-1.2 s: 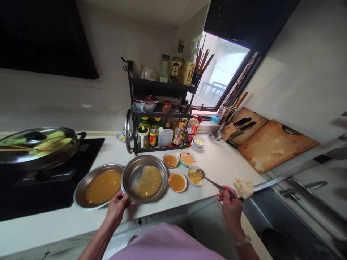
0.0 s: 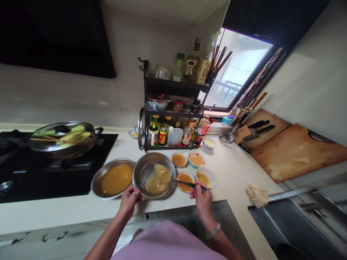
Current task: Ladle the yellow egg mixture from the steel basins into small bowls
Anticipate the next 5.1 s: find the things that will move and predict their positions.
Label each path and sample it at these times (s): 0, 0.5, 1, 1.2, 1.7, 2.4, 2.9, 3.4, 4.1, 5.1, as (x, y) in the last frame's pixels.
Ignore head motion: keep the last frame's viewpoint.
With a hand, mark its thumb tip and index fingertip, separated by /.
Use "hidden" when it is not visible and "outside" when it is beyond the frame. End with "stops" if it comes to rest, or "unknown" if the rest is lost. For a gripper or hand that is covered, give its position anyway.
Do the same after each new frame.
small steel ladle: (182, 182) (204, 180) (224, 186) (221, 183) (180, 182) (192, 182) (223, 185) (218, 182) (179, 182) (213, 184)
right hand: (196, 183)/(195, 183) (220, 183)/(218, 183) (238, 195)/(235, 193) (231, 201)/(227, 196) (187, 189)/(183, 187) (207, 183)/(206, 183) (240, 190)/(239, 190) (229, 202)/(224, 196) (190, 184)/(188, 183) (230, 187)/(229, 188)

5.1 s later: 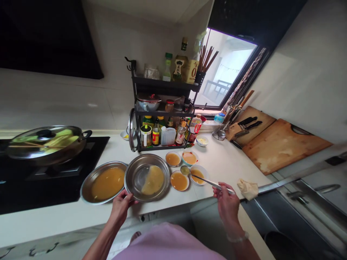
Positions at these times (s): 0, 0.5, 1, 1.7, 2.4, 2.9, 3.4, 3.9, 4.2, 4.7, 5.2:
small steel ladle: (205, 181) (213, 181) (176, 182) (178, 180) (213, 181) (213, 179) (175, 182) (175, 183) (179, 181) (205, 181) (214, 182)
right hand: (221, 182)/(220, 183) (220, 196)/(217, 192) (186, 189)/(182, 187) (192, 180)/(191, 180) (229, 184)/(228, 185) (223, 195)/(219, 190) (185, 187)/(182, 185) (187, 181)/(186, 181) (193, 181)/(192, 181) (222, 183)/(221, 183) (225, 197)/(221, 193)

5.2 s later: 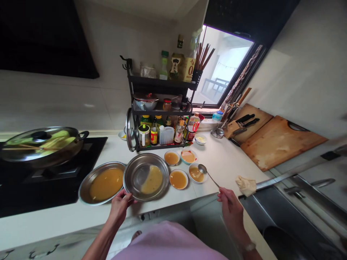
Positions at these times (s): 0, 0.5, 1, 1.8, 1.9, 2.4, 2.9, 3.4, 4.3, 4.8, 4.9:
small steel ladle: (213, 180) (177, 179) (170, 181) (196, 179) (203, 179) (213, 179) (178, 181) (171, 184) (203, 179) (217, 178) (217, 177)
right hand: (223, 194)/(219, 191) (190, 186)/(186, 184) (182, 179)/(180, 179) (213, 180)/(211, 180) (220, 180)/(219, 181) (223, 191)/(220, 187) (189, 188)/(185, 186) (183, 183)/(181, 182) (220, 182)/(220, 182) (229, 191)/(226, 187) (227, 193)/(224, 189)

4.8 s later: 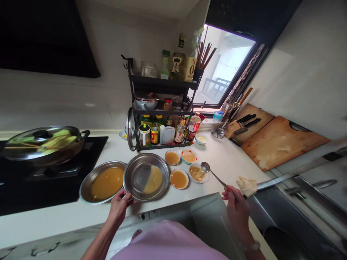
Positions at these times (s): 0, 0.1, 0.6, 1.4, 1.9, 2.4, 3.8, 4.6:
small steel ladle: (217, 178) (217, 177) (178, 180) (176, 182) (205, 179) (216, 179) (182, 181) (219, 176)
right hand: (230, 191)/(226, 187) (228, 194)/(224, 189) (191, 187)/(188, 184) (189, 181)/(188, 181) (221, 182)/(220, 182) (225, 194)/(222, 190) (197, 181)/(196, 182) (231, 189)/(227, 185)

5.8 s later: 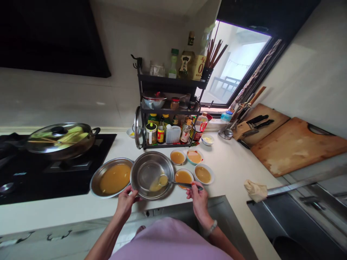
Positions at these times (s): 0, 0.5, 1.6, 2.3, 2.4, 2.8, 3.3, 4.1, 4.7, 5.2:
small steel ladle: (179, 183) (206, 182) (204, 177) (176, 182) (177, 182) (183, 175) (192, 160) (178, 179) (192, 181) (224, 182)
right hand: (193, 183)/(191, 183) (223, 185)/(223, 185) (219, 186)/(215, 183) (188, 182)/(185, 182) (190, 180)/(188, 180) (197, 174)/(196, 174) (200, 162)/(198, 161) (187, 187)/(183, 184) (208, 182)/(207, 182) (239, 190)/(237, 189)

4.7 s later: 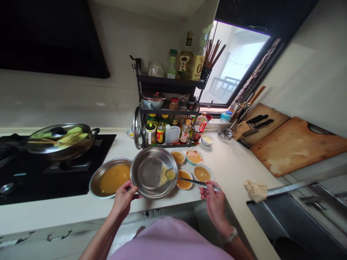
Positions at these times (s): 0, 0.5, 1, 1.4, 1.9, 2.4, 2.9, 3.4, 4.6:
round steel basin: (154, 173) (154, 171) (154, 172) (154, 170) (150, 172) (148, 171) (150, 170) (159, 168) (153, 172)
small steel ladle: (191, 181) (223, 182) (203, 179) (178, 179) (177, 181) (193, 162) (189, 163) (179, 179) (203, 185)
left hand: (141, 185)/(133, 190) (141, 184)/(132, 189) (141, 185)/(133, 191) (142, 186)/(134, 190) (138, 185)/(129, 191) (136, 184)/(127, 190) (139, 182)/(131, 187) (147, 181)/(140, 186) (144, 186)/(140, 188)
right hand: (207, 182)/(206, 182) (238, 190)/(236, 189) (217, 194)/(212, 189) (188, 191)/(183, 187) (191, 180)/(190, 181) (205, 163)/(204, 163) (199, 176)/(195, 171) (190, 190)/(186, 187) (215, 198)/(211, 193)

